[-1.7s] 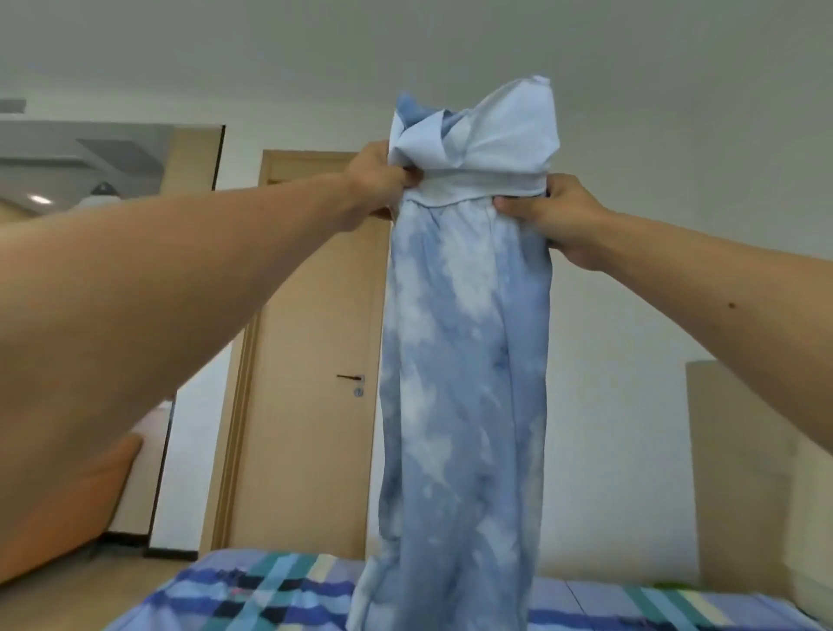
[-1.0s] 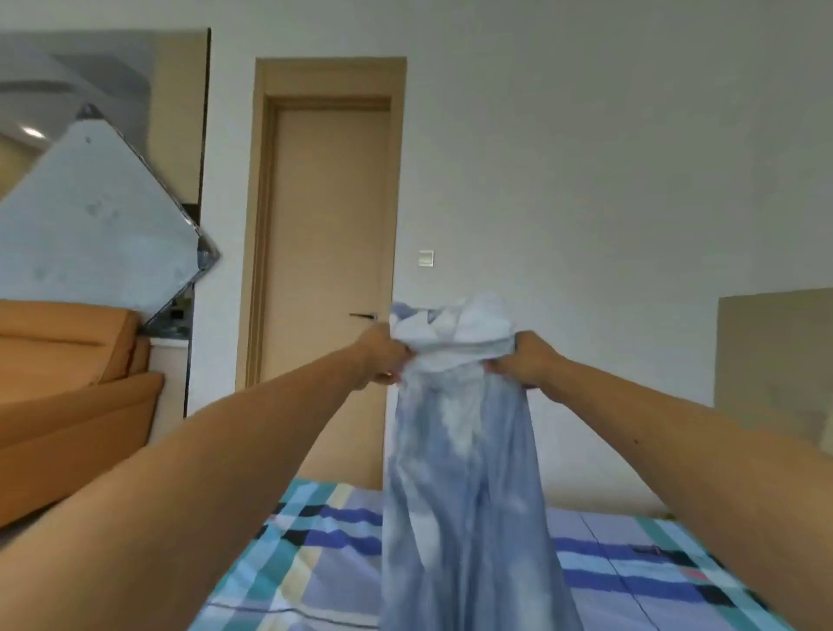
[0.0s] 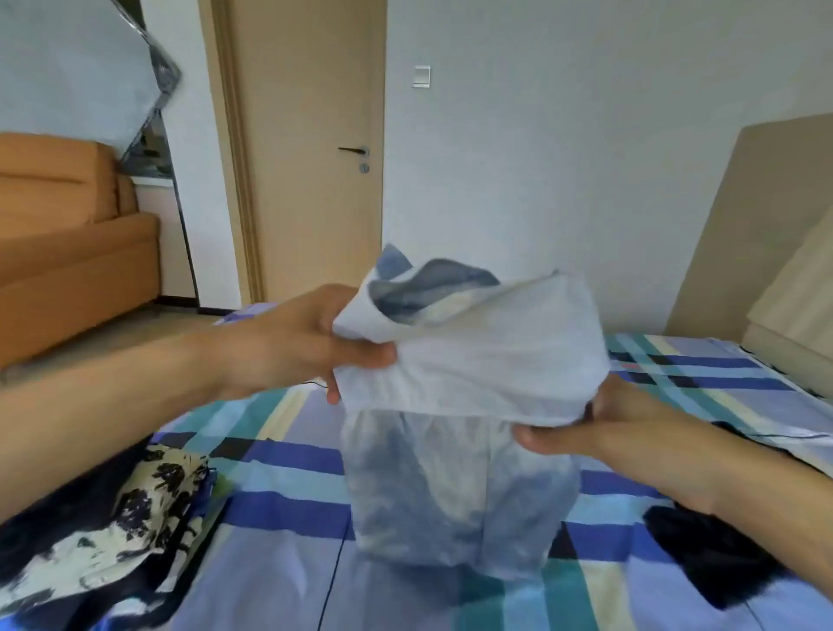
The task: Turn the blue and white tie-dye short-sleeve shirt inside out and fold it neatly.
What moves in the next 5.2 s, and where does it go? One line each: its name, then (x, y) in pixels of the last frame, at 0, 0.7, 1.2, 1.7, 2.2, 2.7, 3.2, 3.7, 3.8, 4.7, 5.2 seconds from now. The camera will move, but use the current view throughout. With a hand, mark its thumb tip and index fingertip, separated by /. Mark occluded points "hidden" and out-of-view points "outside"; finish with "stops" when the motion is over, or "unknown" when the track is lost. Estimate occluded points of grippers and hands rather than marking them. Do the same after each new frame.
blue and white tie-dye shirt: (466, 429) (452, 466) (446, 479) (451, 467) (443, 550) (456, 506) (440, 523) (441, 522) (439, 522) (440, 521) (421, 519)
left hand: (392, 357)/(415, 334) (432, 366)/(420, 344) (395, 558)/(407, 546) (407, 548)/(411, 503) (396, 598)/(399, 595) (407, 421)/(406, 414) (423, 497)/(404, 474) (394, 470)/(391, 470) (383, 476)/(380, 477) (473, 537)/(470, 490) (431, 452)/(449, 485)
right hand: (522, 458)/(496, 371) (482, 390)/(508, 368) (479, 573)/(464, 552) (491, 524)/(485, 513) (516, 629)/(500, 627) (523, 439)/(519, 416) (450, 519)/(459, 479) (457, 514)/(464, 474) (463, 517)/(471, 477) (498, 527)/(504, 520) (448, 486)/(450, 471)

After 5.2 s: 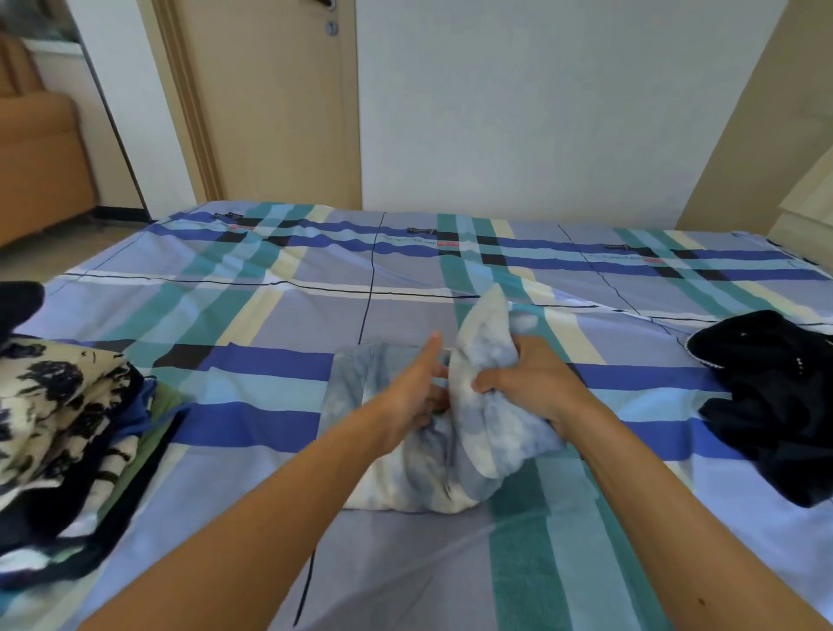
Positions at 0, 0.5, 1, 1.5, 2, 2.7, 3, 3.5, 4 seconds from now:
blue and white tie-dye shirt: (440, 423) (389, 401) (381, 410) (391, 417) (392, 435) (416, 400) (403, 375) (423, 359) (419, 467)
left hand: (449, 339)/(472, 382) (395, 331)/(345, 299) (308, 352)/(319, 357) (363, 426)/(355, 374) (434, 416)/(382, 405) (387, 326)/(412, 345) (337, 315)/(378, 320) (355, 377)/(372, 344) (380, 395)/(397, 381)
right hand: (475, 380)/(475, 362) (350, 453)/(342, 420) (433, 405)/(455, 395) (416, 426)/(451, 397) (427, 418)/(427, 418) (436, 417)/(421, 402) (506, 437)/(447, 404) (516, 404)/(487, 370) (499, 479)/(483, 430)

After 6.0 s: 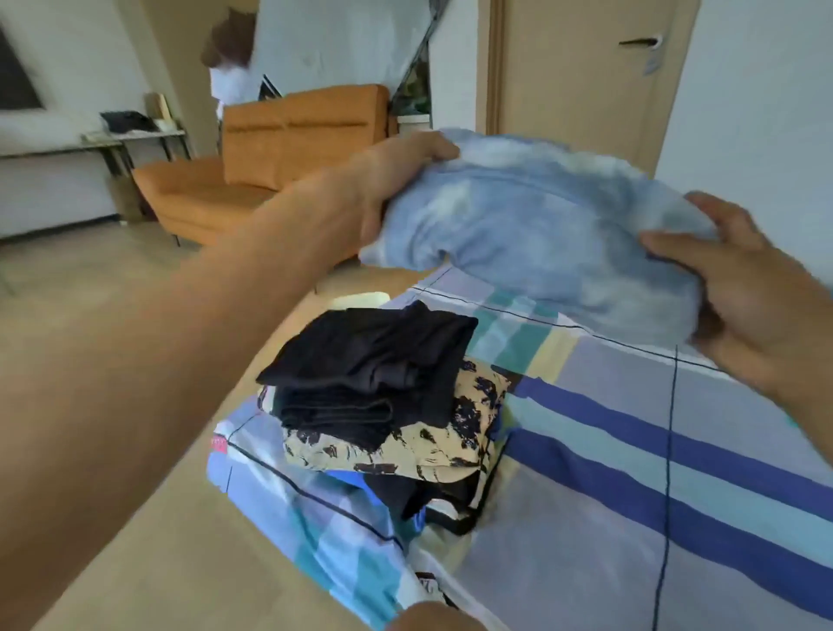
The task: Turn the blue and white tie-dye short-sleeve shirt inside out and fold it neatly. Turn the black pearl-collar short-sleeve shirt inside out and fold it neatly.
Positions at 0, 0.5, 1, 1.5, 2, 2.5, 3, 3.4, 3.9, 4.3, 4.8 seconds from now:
blue and white tie-dye shirt: (547, 228) (365, 341) (358, 336) stops
left hand: (464, 158)/(463, 190) (309, 313)/(307, 340) (376, 316)/(376, 291) (399, 322)/(390, 296) (389, 255)/(377, 278) (528, 285)/(525, 283) outside outside outside outside outside
right hand: (642, 231)/(670, 190) (420, 336)/(456, 314) (390, 327)/(411, 301) (406, 335)/(431, 308) (421, 298)/(450, 276) (540, 303)/(560, 273) outside outside outside outside outside

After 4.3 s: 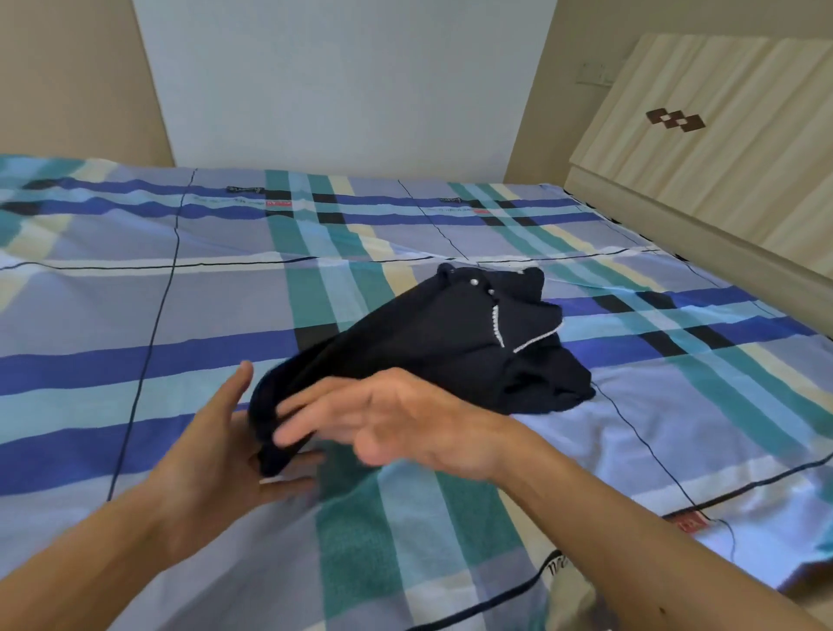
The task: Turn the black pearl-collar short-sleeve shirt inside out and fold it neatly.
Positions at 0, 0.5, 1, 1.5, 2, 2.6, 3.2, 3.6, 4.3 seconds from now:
black pearl-collar shirt: (442, 351) (383, 430) (402, 455) (331, 535) (376, 478) (334, 257) (314, 146) (291, 88) (246, 23)
left hand: (268, 367)/(321, 408) (275, 492)/(346, 469) (326, 548)/(339, 567) (332, 476)/(321, 351) (209, 380)/(180, 401) outside outside unknown
right hand: (334, 455)/(299, 437) (431, 351)/(456, 315) (421, 349)/(423, 341) (408, 502)/(322, 469) (489, 321)/(476, 288) (510, 74)/(519, 70) outside outside outside

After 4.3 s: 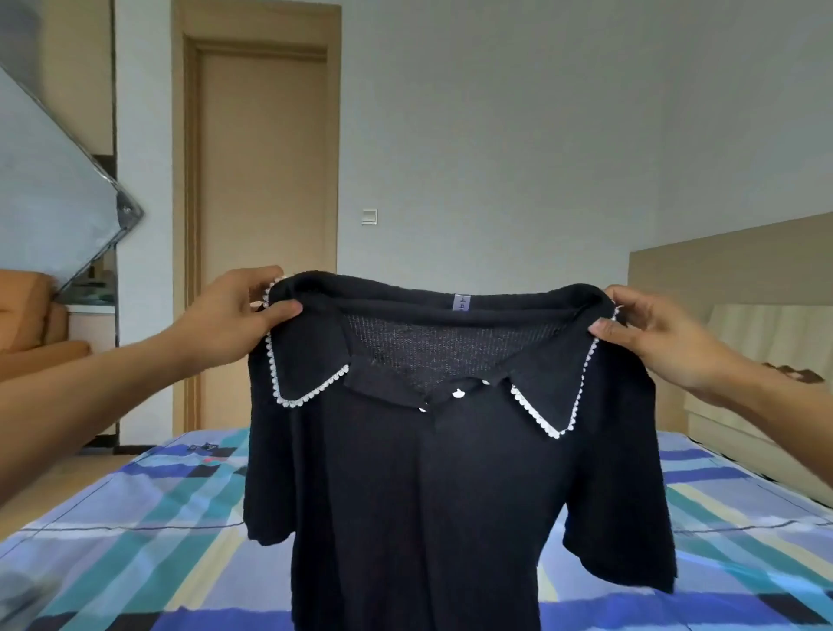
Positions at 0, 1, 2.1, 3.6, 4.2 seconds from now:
black pearl-collar shirt: (442, 488) outside outside outside outside
left hand: (300, 303)/(285, 316) (336, 401)/(314, 382) outside outside (561, 624)/(560, 623)
right hand: (584, 321)/(583, 322) (498, 427)/(514, 405) outside outside (609, 575)/(628, 560)

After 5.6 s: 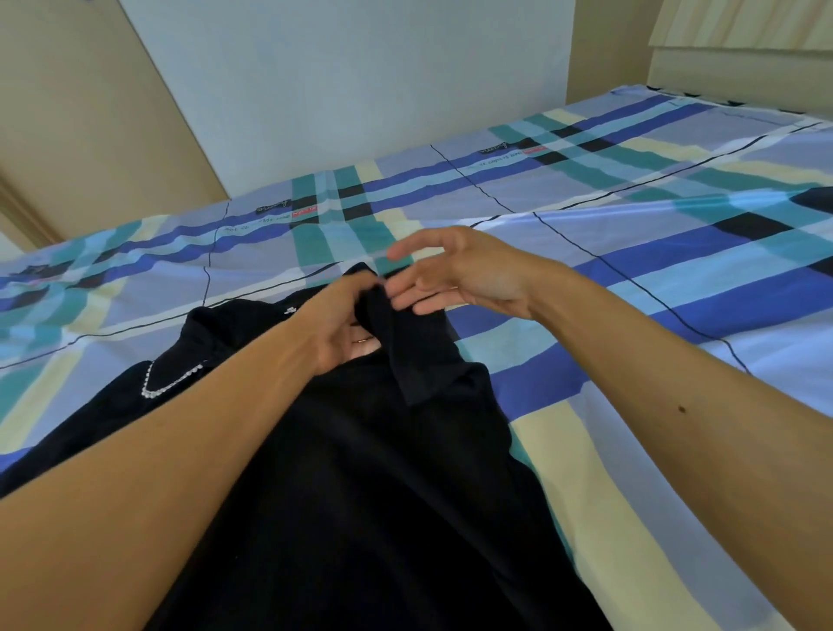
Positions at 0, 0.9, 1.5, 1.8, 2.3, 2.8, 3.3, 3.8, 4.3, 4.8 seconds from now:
black pearl-collar shirt: (351, 488) (345, 477) (241, 522) (225, 515) (252, 503) (211, 540) (300, 478) (324, 475) (258, 479) (217, 573)
left hand: (382, 282)/(393, 294) (339, 361)/(322, 372) (70, 431)/(45, 431) (3, 456)/outside (38, 470)/outside (129, 379)/(108, 305) (190, 379)/(192, 363) (218, 342)/(202, 321) (96, 355)/(58, 347) (97, 594)/(121, 570)
right hand: (418, 286)/(390, 266) (508, 400)/(496, 378) (259, 415)/(245, 395) (95, 452)/(122, 421) (98, 470)/(107, 406) (194, 404)/(194, 383) (360, 347)/(357, 283) (354, 321)/(350, 305) (340, 289)/(335, 263) (383, 489)/(428, 437)

